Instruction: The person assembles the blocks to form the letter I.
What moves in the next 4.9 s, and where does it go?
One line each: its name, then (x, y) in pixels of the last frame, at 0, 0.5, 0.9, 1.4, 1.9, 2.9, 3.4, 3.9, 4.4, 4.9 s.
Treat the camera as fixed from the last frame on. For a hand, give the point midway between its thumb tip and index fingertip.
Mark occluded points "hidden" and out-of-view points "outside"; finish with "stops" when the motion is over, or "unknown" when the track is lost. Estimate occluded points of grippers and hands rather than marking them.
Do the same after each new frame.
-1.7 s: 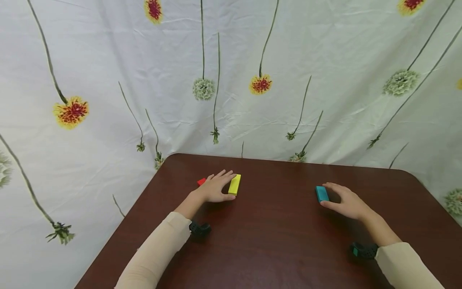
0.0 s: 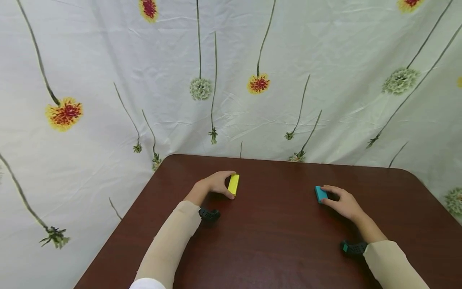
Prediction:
yellow rectangular block: (234, 185) (234, 185) (234, 185) (234, 182) (243, 183) (259, 198) (267, 202) (271, 205) stops
left hand: (227, 184) (227, 184) (227, 184) (228, 181) (236, 183) (253, 198) (261, 202) (264, 205) stops

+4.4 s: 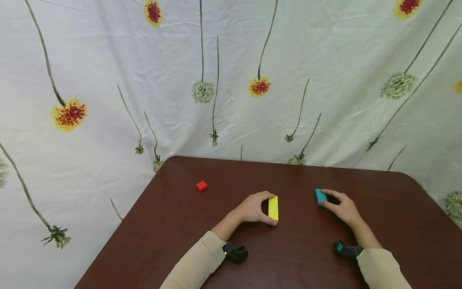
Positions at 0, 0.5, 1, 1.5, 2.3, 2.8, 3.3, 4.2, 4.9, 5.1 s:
blue rectangular block: (320, 197) (321, 197) (321, 197) (322, 198) (321, 199) (321, 199) (321, 199) (321, 199) (313, 198) (311, 199)

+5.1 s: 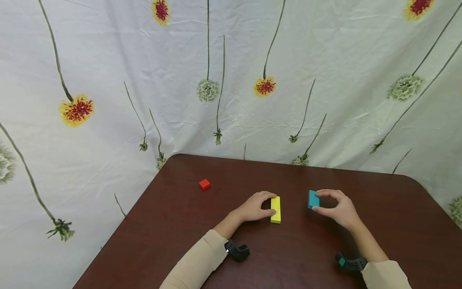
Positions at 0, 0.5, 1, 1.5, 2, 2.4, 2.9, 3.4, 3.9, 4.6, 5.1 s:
blue rectangular block: (314, 200) (308, 204) (299, 209) (291, 216) (286, 221) (281, 225) (278, 229) (277, 232) stops
right hand: (305, 200) (299, 205) (290, 210) (283, 219) (277, 223) (272, 228) (269, 231) (267, 234) stops

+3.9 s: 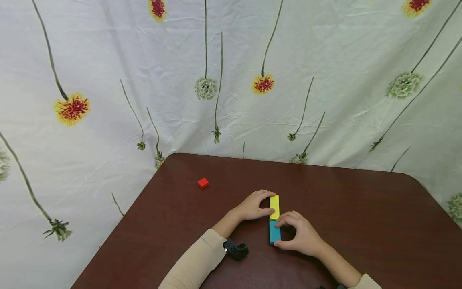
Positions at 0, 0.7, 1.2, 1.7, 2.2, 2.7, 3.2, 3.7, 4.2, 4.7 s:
right hand: (265, 235) (265, 236) (265, 235) (265, 233) (266, 227) (269, 215) stops

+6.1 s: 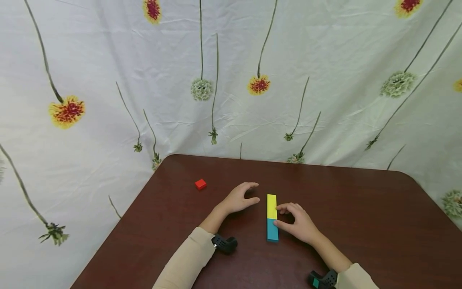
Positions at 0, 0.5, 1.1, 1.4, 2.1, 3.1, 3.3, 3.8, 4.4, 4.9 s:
left hand: (249, 191) (233, 185) (218, 178) (209, 175) (194, 181) stops

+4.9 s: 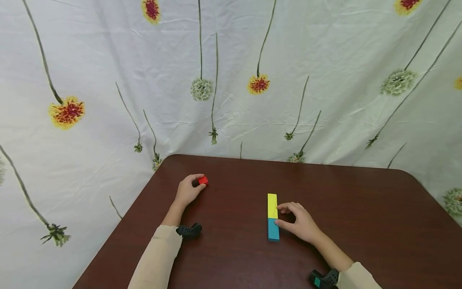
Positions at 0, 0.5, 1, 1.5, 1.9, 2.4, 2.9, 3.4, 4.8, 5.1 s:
small red square block: (203, 181) (217, 174) (244, 175) (262, 176) (267, 178) (271, 182) (272, 184) stops
left hand: (196, 180) (211, 174) (237, 174) (254, 175) (260, 177) (264, 181) stops

